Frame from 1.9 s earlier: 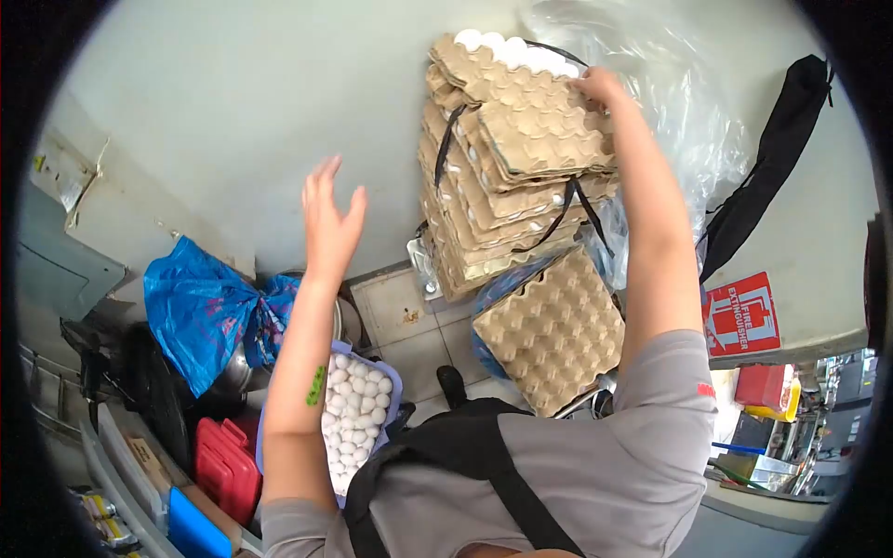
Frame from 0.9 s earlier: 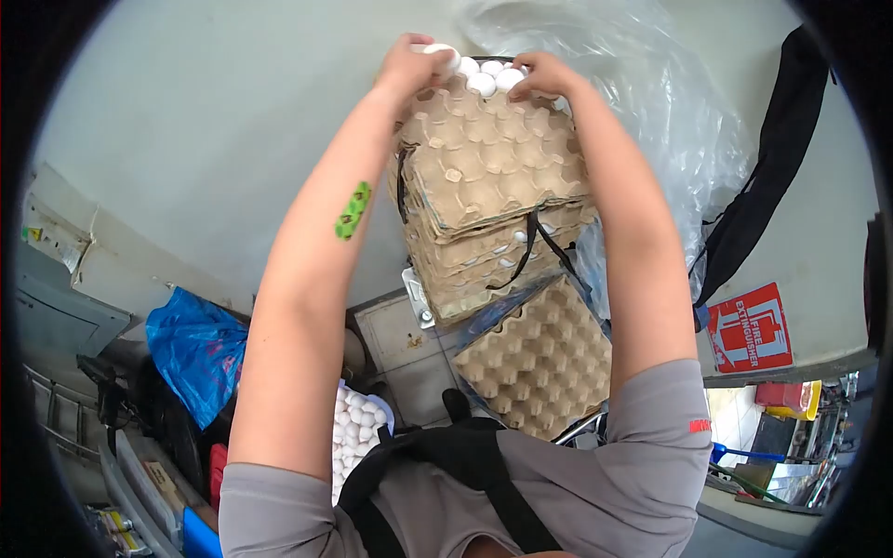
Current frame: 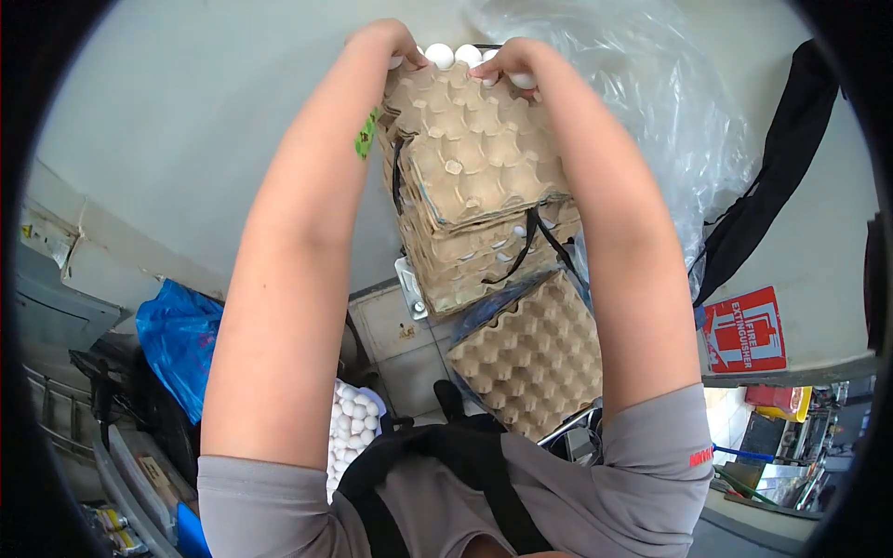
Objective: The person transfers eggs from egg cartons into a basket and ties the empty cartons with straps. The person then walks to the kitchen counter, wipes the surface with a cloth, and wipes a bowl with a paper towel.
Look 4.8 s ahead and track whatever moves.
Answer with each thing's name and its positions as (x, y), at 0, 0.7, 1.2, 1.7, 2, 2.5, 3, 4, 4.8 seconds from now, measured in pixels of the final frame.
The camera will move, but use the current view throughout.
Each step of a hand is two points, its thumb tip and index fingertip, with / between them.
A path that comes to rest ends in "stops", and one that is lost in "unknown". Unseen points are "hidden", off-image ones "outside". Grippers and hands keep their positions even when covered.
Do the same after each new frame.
handful of white eggs: (398, 60) (249, 281) (319, 439) (315, 417) (317, 418) hidden hidden hidden hidden
handful of white eggs: (519, 80) (368, 305) (311, 413) (322, 403) (325, 404) hidden hidden hidden hidden
handful of white eggs: (452, 56) (452, 56) (452, 56) (452, 56) (452, 56) (452, 56) (452, 56) (475, 19) (458, 32)
left hand: (428, 65)/(394, 55) (212, 281)/(241, 271) (318, 436)/(321, 440) (322, 414)/(309, 415) (330, 418)/(309, 419) (335, 420)/(315, 422) (330, 224)/(315, 197) (485, 30)/(472, 13) (462, 55)/(424, 47)
right hand: (467, 82)/(494, 79) (511, 34)/(510, 35) (312, 426)/(315, 409) (319, 412)/(322, 400) (333, 421)/(324, 407) (358, 349)/(347, 320) (519, 80)/(533, 78) (527, 73)/(523, 51) (484, 63)/(502, 65)

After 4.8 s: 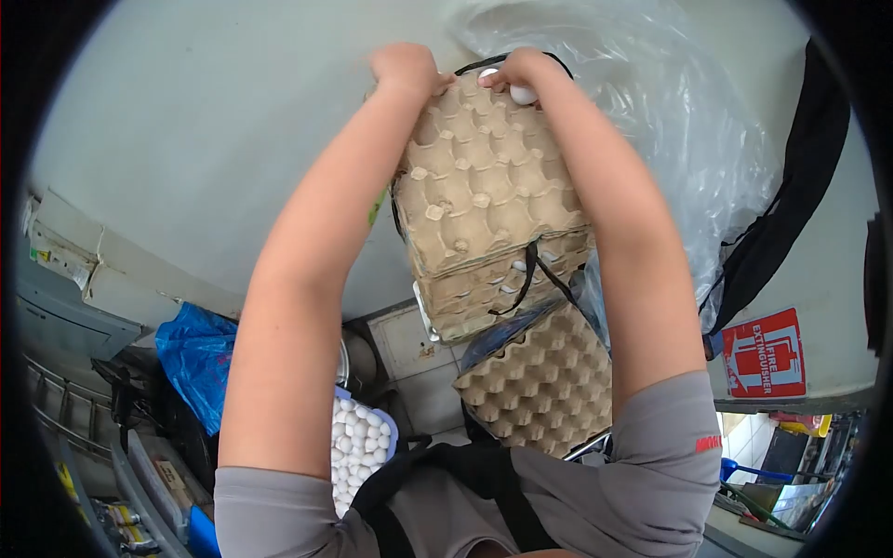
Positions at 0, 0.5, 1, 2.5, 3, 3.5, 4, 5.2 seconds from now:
handful of white eggs: (445, 56) (436, 67) (229, 327) (306, 454) hidden hidden hidden hidden
handful of white eggs: (515, 89) (515, 89) (574, 241) (295, 448) hidden hidden hidden hidden
cardboard egg tray: (486, 174) (486, 174) (486, 174) (486, 174) (486, 174) (493, 159) (679, 113) (557, 381)
black plastic strap: (481, 63) (481, 63) (481, 63) (481, 63) (481, 63) (481, 63) (552, 148) (193, 301)
left hand: (451, 80)/(412, 75) (450, 70)/(412, 74) (191, 334)/(225, 313) (309, 452)/(299, 458) (340, 474)/(329, 475) (313, 432)/(302, 425) (295, 420)/(289, 409) (127, 318)/(135, 324)
right hand: (477, 86)/(497, 86) (473, 85)/(498, 90) (691, 257)/(613, 139) (309, 454)/(295, 448) (317, 348)/(306, 331) (410, 231)/(425, 203) (792, 93)/(772, 37) (629, 393)/(631, 372)

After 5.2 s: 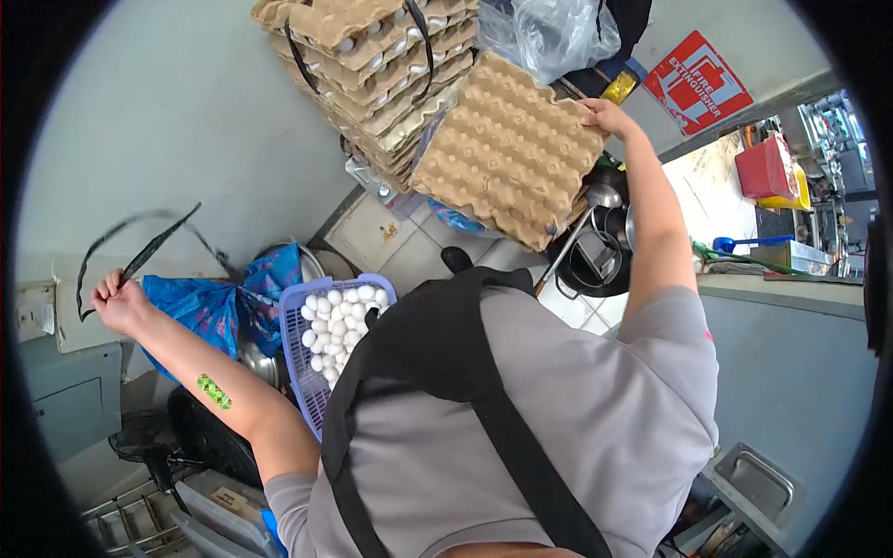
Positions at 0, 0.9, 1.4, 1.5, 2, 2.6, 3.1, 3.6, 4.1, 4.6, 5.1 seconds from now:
cardboard egg tray: (509, 151) (505, 151) (586, 78) (608, 72) (504, 159) stops
black plastic strap: (147, 251) (245, 179) (251, 196) (251, 207) (273, 289) (316, 307) (379, 258) (540, 178) (442, 192) (385, 237) (360, 251)
left hand: (91, 298)/(99, 296) (203, 201)/(213, 206) (209, 261)/(218, 268) (218, 291)/(227, 299) (262, 368)/(271, 373) (315, 470)/(345, 447) (404, 368)/(326, 298) (433, 381)/(469, 354) (477, 339)/(475, 311) (411, 345)/(391, 370) (354, 361)/(359, 327)
right hand: (577, 121)/(569, 107) (575, 119)/(574, 108) (690, 99)/(689, 82) (680, 134)/(687, 120) (515, 228)/(509, 207) (405, 383)/(384, 345) (482, 349)/(473, 340) (636, 202)/(627, 194) (620, 285)/(597, 271) (457, 430)/(419, 277) (373, 330)/(382, 313)

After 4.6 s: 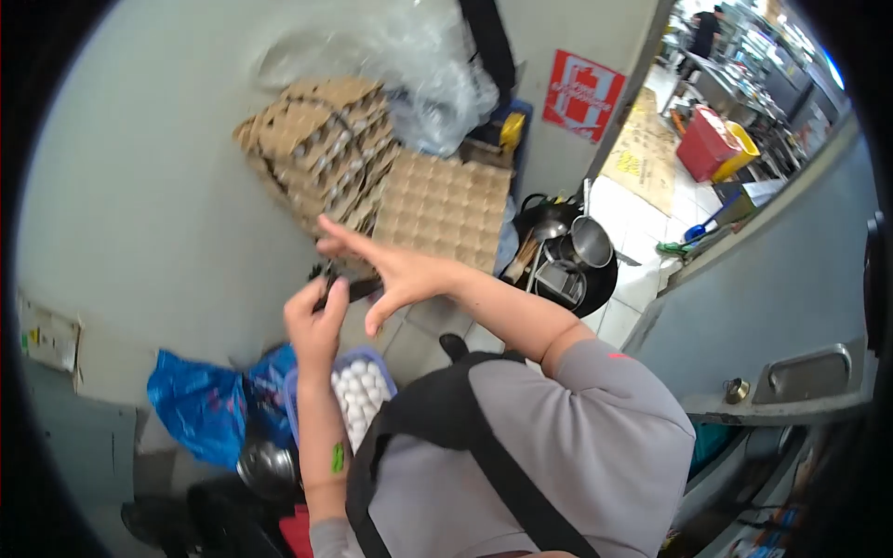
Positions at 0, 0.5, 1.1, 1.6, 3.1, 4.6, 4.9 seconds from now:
black plastic strap: (352, 290) (333, 311) (323, 280) (463, 122) hidden (478, 162) (458, 122)
crumpled clear plastic bag: (405, 70) (405, 70) (405, 70) (405, 70) (417, 44) (437, 93) (437, 93)
left hand: (335, 280)/(328, 308) (307, 317)/(314, 302) (295, 277)/(291, 269) (343, 258)/(339, 257) (304, 297)/(304, 298) (291, 275)/(290, 273) (300, 260)/(302, 259)
right hand: (374, 340)/(327, 224) (333, 326)/(339, 312) (347, 281)/(344, 274) (478, 113)/(483, 114) (482, 9)/(496, 6) (495, 159)/(484, 159) (466, 123)/(474, 125)

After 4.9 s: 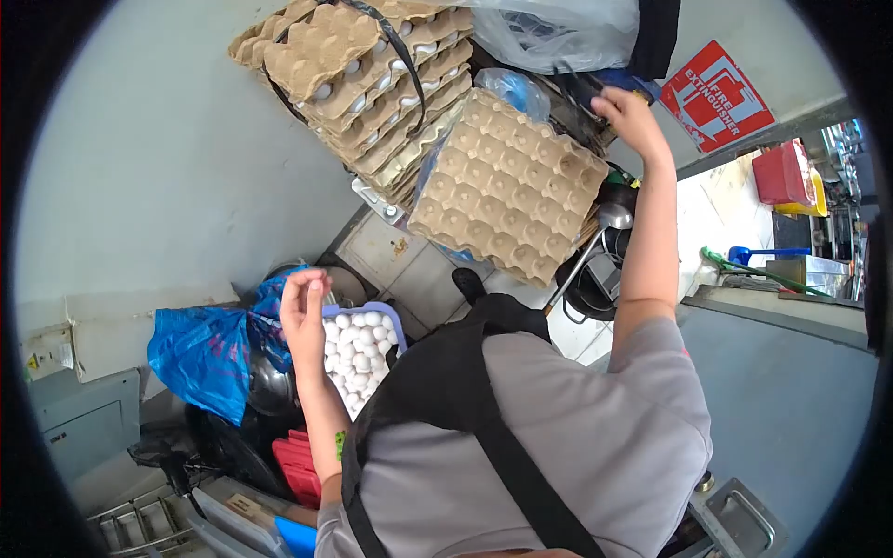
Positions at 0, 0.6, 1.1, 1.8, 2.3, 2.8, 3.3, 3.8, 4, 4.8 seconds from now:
black plastic strap: (579, 95) (512, 35) (678, 86) (538, 138) (538, 138) (538, 138) (538, 138) (538, 138) (538, 138) hidden
crumpled clear plastic bag: (555, 33) (555, 33) (555, 33) (555, 33) (544, 18) (614, 40) outside stops
bag of clear plastic containers: hidden hidden hidden hidden outside outside outside outside outside (237, 398)
left hand: (317, 283)/(320, 278) (344, 247)/(347, 243) (320, 258)/(323, 254) (352, 238)/(353, 234) (340, 230)/(341, 227) (333, 225)/(334, 223) (346, 206)/(347, 203) (305, 281)/(306, 282) (301, 305)/(302, 305) (497, 501)/(504, 503)
right hand: (592, 106)/(599, 110) (533, 15)/(530, 9) outside (501, 11)/outside outside (637, 46)/(645, 39) outside outside outside (240, 391)/(215, 354)

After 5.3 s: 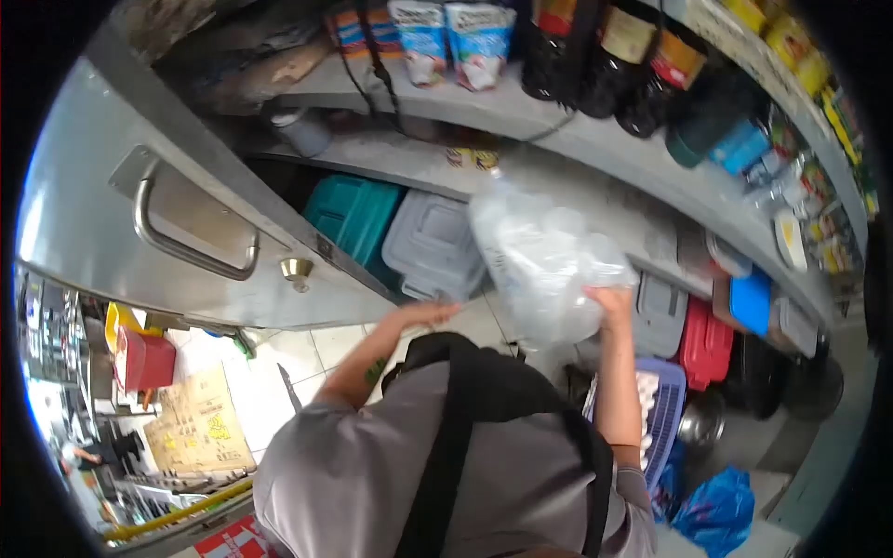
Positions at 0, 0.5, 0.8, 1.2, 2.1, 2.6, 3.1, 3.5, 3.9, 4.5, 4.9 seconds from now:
bag of clear plastic containers: (544, 265) (444, 206) (397, 114) outside outside hidden hidden hidden hidden hidden hidden
gray metal door: (154, 216) (113, 188) (112, 202) (52, 234) stops
left hand: (451, 306)/(443, 315) (382, 273)/(374, 267) (395, 276)/(372, 258) (297, 4)/(193, 19) unknown
right hand: (597, 304)/(606, 271) (487, 209)/(487, 172) (463, 94)/(458, 69) unknown

